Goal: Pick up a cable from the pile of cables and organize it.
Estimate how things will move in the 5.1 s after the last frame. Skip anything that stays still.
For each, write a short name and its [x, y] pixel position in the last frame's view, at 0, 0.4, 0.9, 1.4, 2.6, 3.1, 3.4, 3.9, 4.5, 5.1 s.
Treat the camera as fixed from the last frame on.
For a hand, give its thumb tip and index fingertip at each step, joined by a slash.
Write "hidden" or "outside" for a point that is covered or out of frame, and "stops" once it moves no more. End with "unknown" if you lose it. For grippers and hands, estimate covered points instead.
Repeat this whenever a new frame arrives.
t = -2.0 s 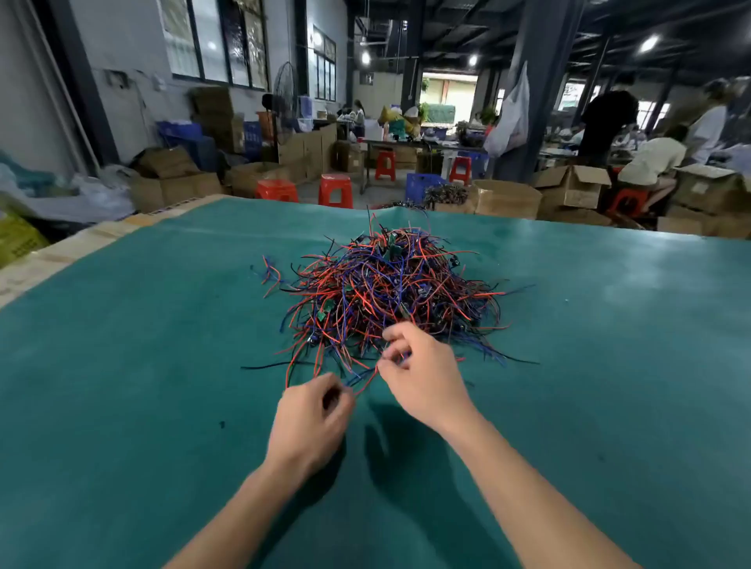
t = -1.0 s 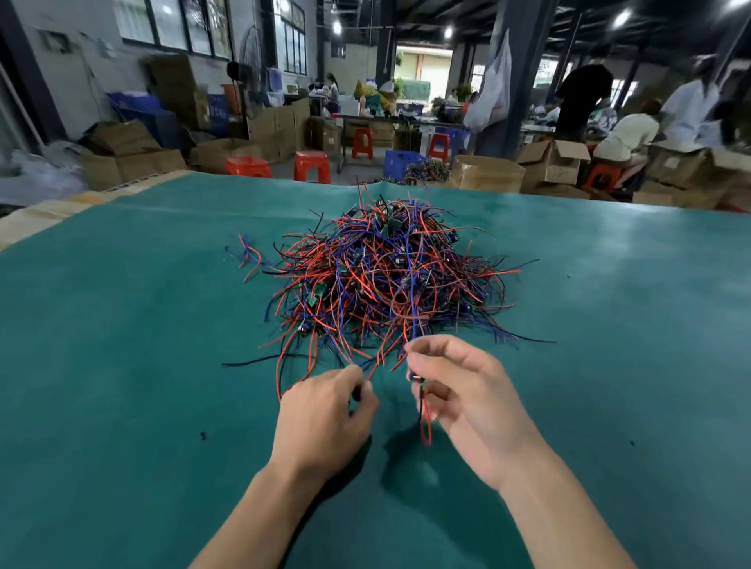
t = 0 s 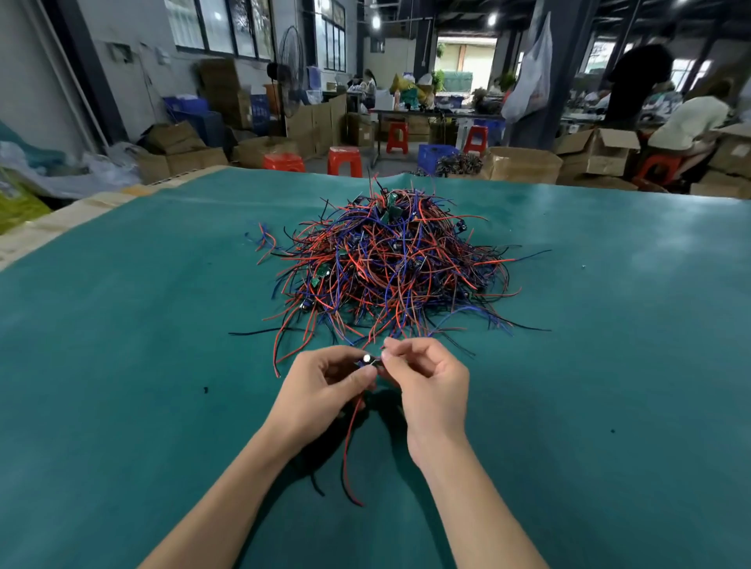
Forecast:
small circuit board with red, black and blue wires: [368, 361] [358, 363] [364, 362] [361, 366] [361, 350] [433, 364] [612, 384] [622, 415] [635, 453] [635, 453]
green circuit board with short dark wires: hidden hidden hidden hidden hidden hidden hidden [419, 261] [406, 318] [399, 350]
left hand: [373, 372]/[376, 369] [373, 377]/[362, 362] [359, 369]/[366, 370] [352, 370]/[354, 373] [350, 368]/[348, 360] [402, 408]/[387, 407] [399, 407]/[400, 406] [358, 364]/[368, 361] [381, 355]/[394, 360] [370, 338]/[400, 364]
right hand: [382, 359]/[390, 357] [368, 349]/[386, 344] [380, 352]/[384, 347] [375, 353]/[379, 348] [471, 332]/[460, 348] [443, 337]/[443, 363] [582, 352]/[591, 381] [419, 262]/[420, 260] [411, 315]/[414, 309] [400, 350]/[404, 336]

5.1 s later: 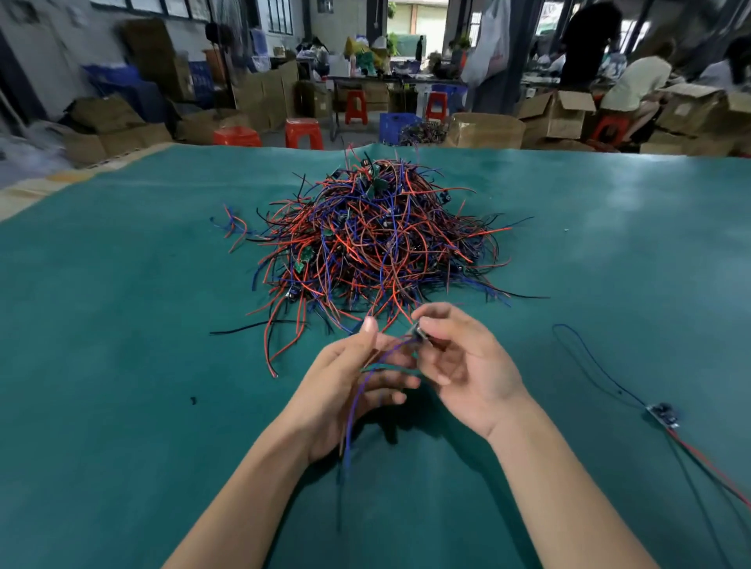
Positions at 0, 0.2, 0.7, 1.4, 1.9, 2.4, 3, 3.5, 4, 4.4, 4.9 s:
green circuit board with short dark wires: [415, 336] [403, 339] [528, 296] [540, 360] stops
small circuit board with red, black, blue and brown wires: hidden hidden hidden hidden [467, 276] [392, 332] [421, 315] [396, 339] [398, 351] [415, 343] [414, 426]
small circuit board with red, black, blue and brown wires: hidden hidden hidden hidden hidden hidden hidden hidden hidden [416, 300] [463, 308]
left hand: [380, 325]/[414, 349] [395, 350]/[406, 366] [422, 394]/[424, 416] [404, 374]/[408, 372] [395, 362]/[406, 350] [388, 354]/[389, 325] [385, 351]/[390, 350] [391, 338]/[415, 345] [399, 365]/[411, 365] [404, 360]/[417, 374] [403, 423]/[418, 446]
right hand: [413, 335]/[416, 319] [399, 339]/[397, 326] [545, 282]/[550, 279] [455, 258]/[453, 244] [461, 280]/[462, 281] [381, 428]/[387, 431] [413, 323]/[410, 319] [386, 355]/[386, 329] [394, 330]/[399, 336] [423, 316]/[426, 306] [459, 321]/[460, 304]

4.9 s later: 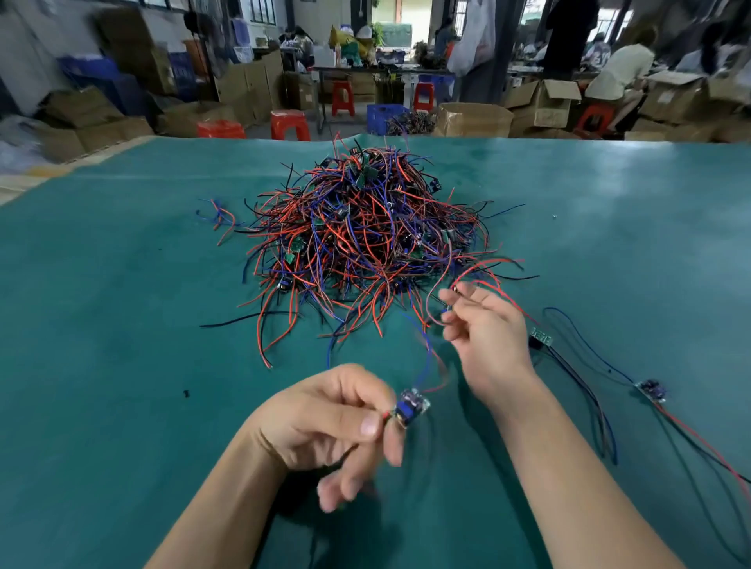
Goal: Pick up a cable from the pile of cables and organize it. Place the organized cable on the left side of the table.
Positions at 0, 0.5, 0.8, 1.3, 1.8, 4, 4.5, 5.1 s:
small circuit board with red, black, blue and brown wires: [411, 407] [394, 321] [401, 323] [407, 333] [430, 357] [174, 395] stops
small circuit board with red, black, blue and brown wires: hidden hidden hidden hidden hidden hidden [427, 299] [423, 320]
small circuit board with red, black, blue and brown wires: [455, 293] [471, 307] [435, 269] [440, 287] stops
left hand: [399, 405]/[414, 427] [392, 346]/[412, 348] [394, 355]/[422, 351] [400, 350]/[417, 365] [411, 373]/[432, 390] unknown
right hand: [451, 306]/[452, 290] [461, 321]/[466, 296] [409, 280]/[411, 270] [397, 335]/[392, 341] [486, 297]/[490, 299] unknown

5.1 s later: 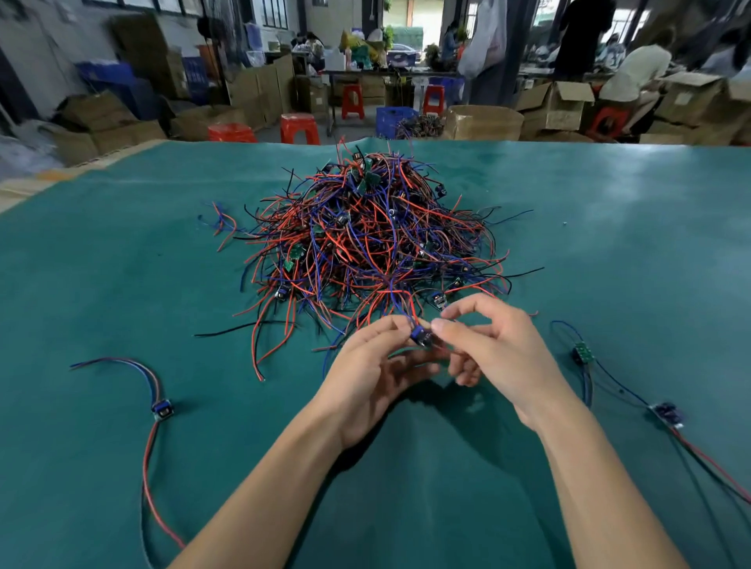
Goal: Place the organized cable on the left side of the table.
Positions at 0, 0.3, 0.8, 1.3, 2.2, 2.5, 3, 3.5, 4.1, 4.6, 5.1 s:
small circuit board with red, black, blue and brown wires: [421, 336] [413, 343] [417, 349] [416, 349] [415, 344] [423, 337] [398, 315] [423, 327] [422, 325] [434, 338] [428, 328]
left hand: [417, 330]/[424, 331] [417, 329]/[435, 336] [423, 332]/[441, 360] [418, 353]/[439, 354] [414, 333]/[419, 326] [418, 333]/[421, 324] [400, 316]/[404, 308] [420, 337]/[428, 336] [414, 332]/[427, 332] [434, 348]/[441, 360] [430, 343]/[436, 353]
right hand: [431, 320]/[440, 323] [413, 326]/[399, 332] [425, 324]/[422, 335] [422, 331]/[424, 318] [422, 329]/[425, 316] [429, 323]/[430, 313] [423, 338]/[427, 327] [420, 345]/[419, 321] [421, 336]/[416, 310] [439, 312]/[436, 319] [611, 294]/[610, 298]

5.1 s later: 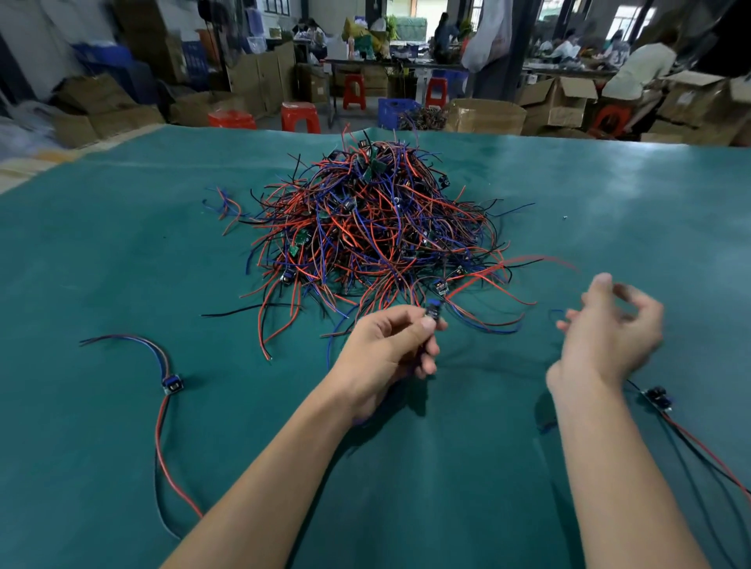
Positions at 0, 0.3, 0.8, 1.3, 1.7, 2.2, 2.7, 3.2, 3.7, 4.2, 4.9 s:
small circuit board with red, black, blue and brown wires: [433, 310] [421, 297] [514, 275] [300, 334] [127, 406] [144, 405] stops
small circuit board with red, black, blue and brown wires: [441, 287] [441, 287] [441, 287] [441, 287] [446, 295] [432, 277] [438, 304] [484, 297] [466, 318] [441, 308] [447, 314]
left hand: [434, 325]/[439, 335] [425, 318]/[433, 330] [445, 398]/[440, 419] [303, 315]/[312, 330] [139, 396]/[119, 416] [400, 303]/[414, 319] [428, 318]/[438, 332] [418, 306]/[435, 321] [462, 325]/[466, 336] [438, 317]/[433, 316] [454, 328]/[447, 341]
right hand: [609, 283]/[608, 287] [407, 313]/[403, 313] [499, 269]/[488, 284] [375, 332]/[387, 342] [464, 325]/[452, 315] [443, 313]/[443, 301] [435, 297]/[440, 304] [503, 282]/[514, 287] [460, 286]/[460, 277] [439, 285]/[436, 292] [442, 290]/[436, 288]

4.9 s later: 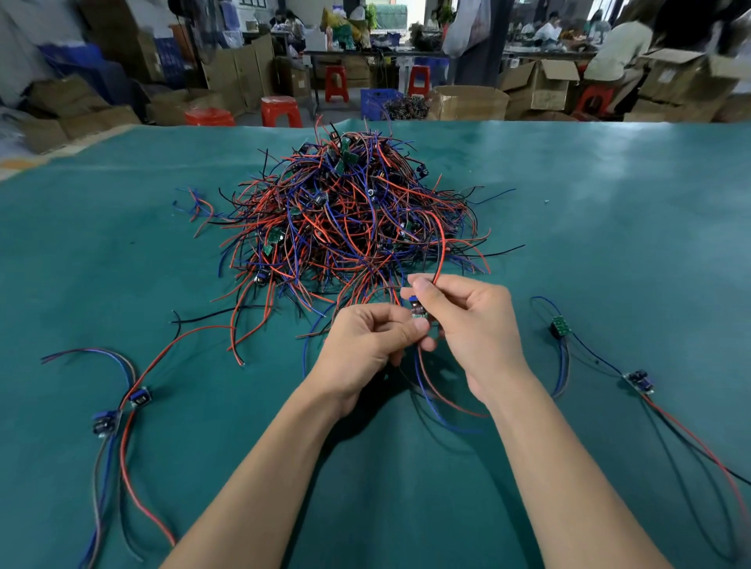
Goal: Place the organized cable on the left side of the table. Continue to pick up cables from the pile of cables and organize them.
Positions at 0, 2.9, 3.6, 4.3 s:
small circuit board with red, black, blue and brown wires: [418, 309] hidden [84, 410] [84, 410]
small circuit board with red, black, blue and brown wires: hidden [446, 265] [406, 294] [377, 295]
left hand: [430, 322]/[423, 336] [262, 317]/[265, 300] [405, 310]/[417, 297] [375, 286]/[376, 303]
right hand: [417, 283]/[410, 281] [446, 269]/[447, 265] [411, 293]/[410, 291] [396, 323]/[384, 308]

